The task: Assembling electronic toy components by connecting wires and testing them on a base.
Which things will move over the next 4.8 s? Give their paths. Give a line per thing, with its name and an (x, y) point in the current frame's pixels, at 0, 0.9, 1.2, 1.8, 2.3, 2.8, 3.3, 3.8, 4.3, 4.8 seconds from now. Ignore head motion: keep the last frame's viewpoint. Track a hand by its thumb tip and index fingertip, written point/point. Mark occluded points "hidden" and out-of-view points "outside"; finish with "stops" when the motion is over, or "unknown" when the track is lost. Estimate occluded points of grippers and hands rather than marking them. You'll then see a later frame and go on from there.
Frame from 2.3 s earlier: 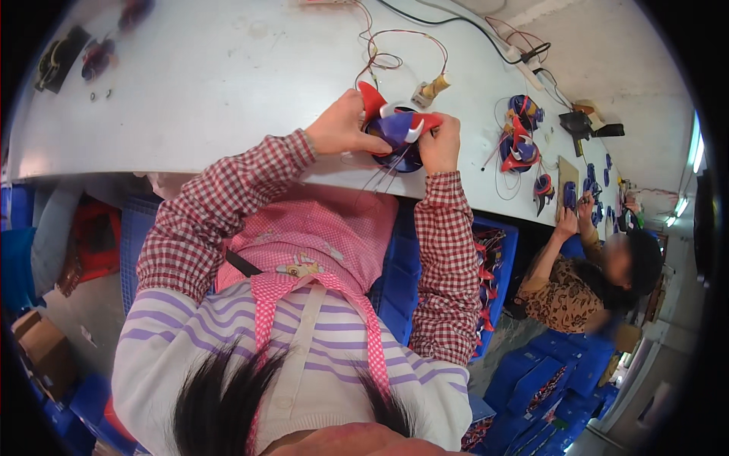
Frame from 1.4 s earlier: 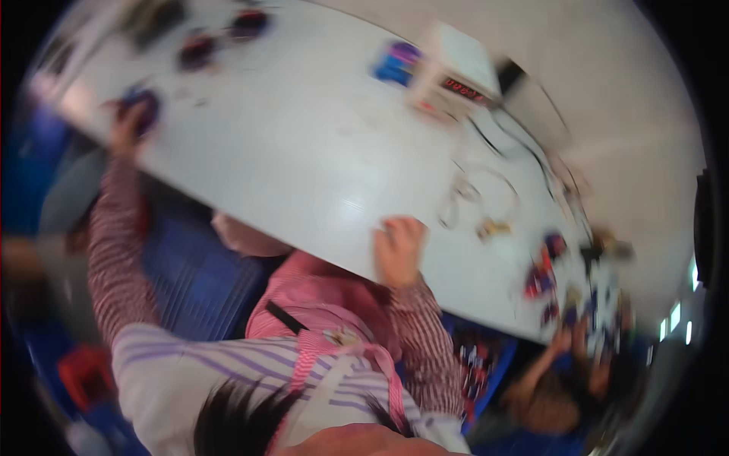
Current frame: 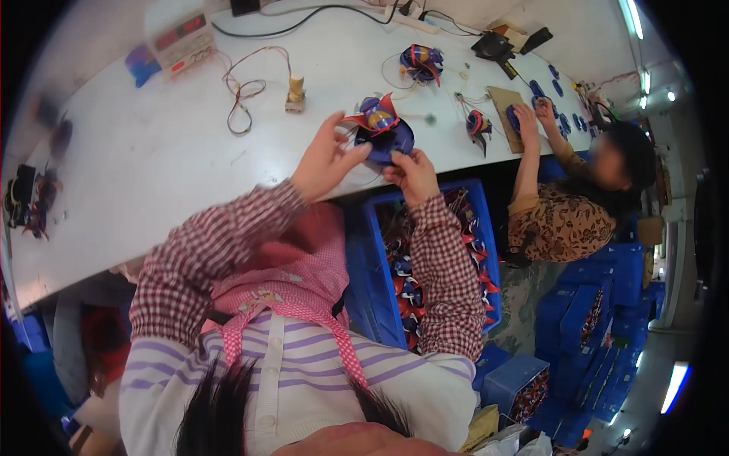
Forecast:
purple horned toy head with red cape: (376, 115) (80, 213) (98, 187) (111, 161) (107, 172) stops
round blue toy base: (387, 142) (317, 187) (273, 158) (272, 155) (266, 154) (245, 161) (241, 165) (220, 171) stops
wire harness with small circuit boards: (419, 117) (160, 220) (120, 240) (131, 210) stops
yellow-handled test probe with wires: (295, 95) (295, 95) (295, 95) (305, 93) (274, 113) (245, 151) (245, 154) (220, 167) stops
left hand: (364, 148)/(345, 117) (89, 226)/(72, 207) (111, 192)/(89, 174) (121, 170)/(98, 159) (243, 142)/(235, 136) (227, 156)/(223, 148) (226, 154)/(221, 145) (160, 260)/(159, 254) (151, 254)/(144, 244) (133, 211)/(130, 201)
right hand: (397, 158)/(398, 153) (343, 212)/(341, 196) (289, 175)/(292, 158) (305, 95)/(324, 74) (266, 120)/(273, 109) (246, 161)/(242, 145) (251, 167)/(244, 152) (202, 227)/(187, 214) (187, 209)/(181, 201) (175, 208)/(182, 204)

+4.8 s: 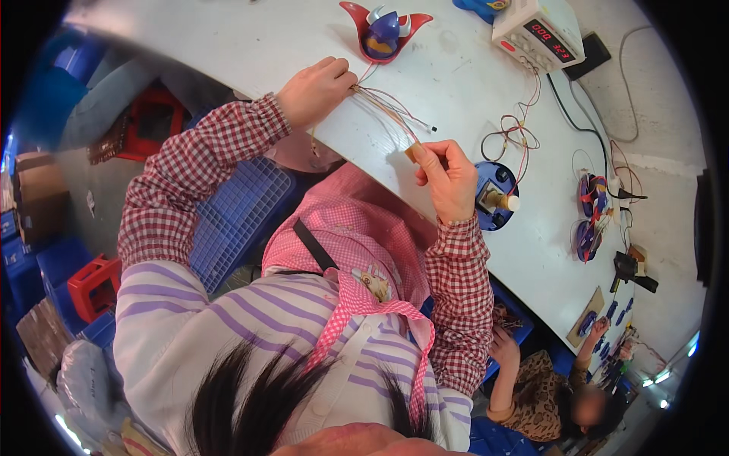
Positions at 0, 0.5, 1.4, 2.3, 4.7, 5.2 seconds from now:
left hand: (347, 86)/(354, 75) (353, 86)/(357, 79) (308, 151)/(309, 132) (352, 171)/(360, 168) (379, 161)/(379, 144) (430, 205)/(453, 150)
right hand: (415, 155)/(420, 157) (402, 159)/(408, 156) (437, 118)/(444, 96) (401, 163)/(410, 149) (427, 208)/(441, 193) (492, 216)/(507, 207)

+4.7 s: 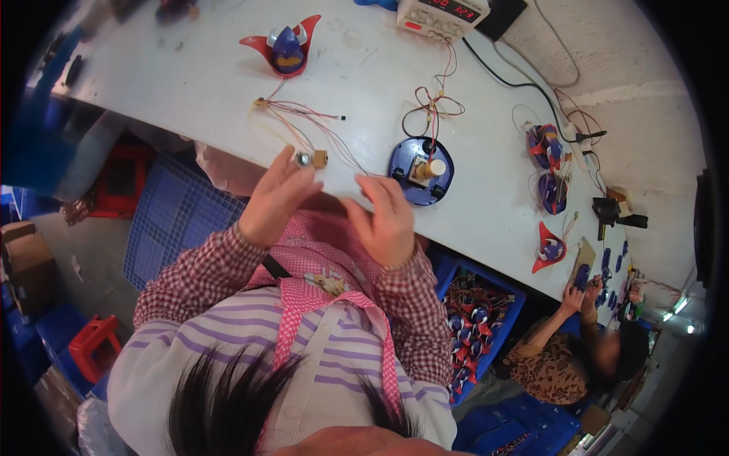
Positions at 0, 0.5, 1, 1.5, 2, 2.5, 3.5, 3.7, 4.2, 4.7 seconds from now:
purple horned toy head with red cape: (286, 49) (286, 49) (286, 49) (286, 49) (298, 44) (315, 48) (190, 66) (114, 75) (136, 45) (136, 45)
round blue toy base: (420, 171) (420, 171) (427, 164) (404, 168) (404, 168) (404, 168) (205, 81) (121, 83) (145, 43) (145, 43)
wire harness with small circuit boards: (296, 123) (300, 121) (300, 121) (300, 121) (310, 107) (355, 125) hidden hidden hidden hidden
yellow-handled test probe with wires: (428, 170) (427, 168) (422, 180) (480, 168) stops
left hand: (299, 165)/(302, 150) (362, 195)/(366, 136) (415, 199)/(422, 135) (283, 100)/(260, 76) (306, 70)/(282, 42) (322, 66)/(327, 52) (196, 84)/(197, 59) (124, 74)/(117, 72) (117, 56)/(119, 57) (403, 140)/(433, 129)
right hand: (355, 198)/(363, 179) (428, 190)/(441, 177) (417, 179)/(426, 169) (499, 149)/(514, 150) (271, 110)/(268, 99) (387, 108)/(390, 107) (327, 130)/(341, 105) (320, 144)/(329, 125) (362, 160)/(380, 146) (575, 203)/(577, 201)

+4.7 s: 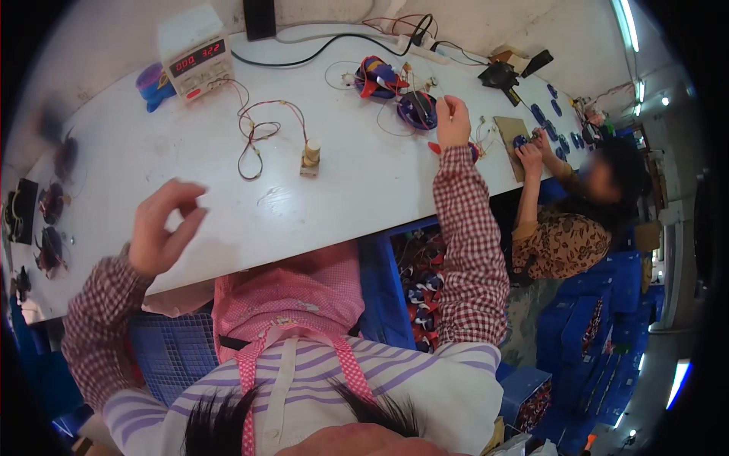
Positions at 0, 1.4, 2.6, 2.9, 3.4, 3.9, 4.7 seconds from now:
yellow-handled test probe with wires: (310, 161) (310, 161) (310, 161) (310, 161) (310, 161) (310, 161) (308, 143)
purple horned toy head with red cape: hidden hidden (216, 272) (164, 247) (159, 204) (159, 205) (153, 190)
round blue toy base: (417, 109) (419, 138) (403, 224) (284, 239) (266, 206) (266, 204) (260, 205)
wire harness with small circuit boards: hidden hidden (291, 278) (215, 287) (186, 256) (189, 266) (173, 235)
left hand: (198, 212)/(203, 190) (388, 134)/(406, 117) (232, 324)/(199, 231) (183, 274)/(165, 236) (155, 226)/(147, 206) (158, 228)/(148, 218) (231, 189)/(217, 174)
right hand: (441, 103)/(444, 99) (438, 137)/(439, 139) (431, 186)/(423, 178) (304, 210)/(300, 208) (285, 184)/(289, 180) (291, 183)/(296, 181) (299, 141)/(308, 138)

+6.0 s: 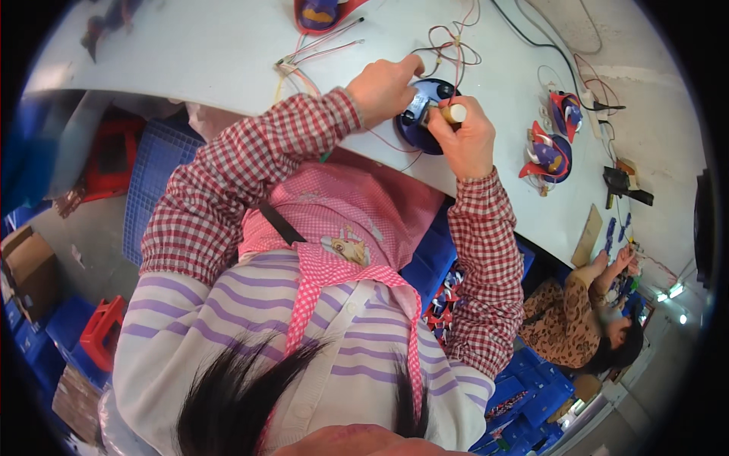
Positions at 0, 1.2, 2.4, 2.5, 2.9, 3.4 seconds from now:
wire harness with small circuit boards: (298, 68) (319, 92) (323, 81) (324, 81) (316, 81) (322, 80)
left hand: (405, 84)/(412, 70) (332, 146)/(334, 149) (307, 59)/(303, 49) (309, 61)/(303, 49) (260, 145)/(255, 119) (284, 166)/(285, 141)
right hand: (433, 118)/(446, 104) (351, 150)/(356, 130) (367, 120)/(370, 108) stops

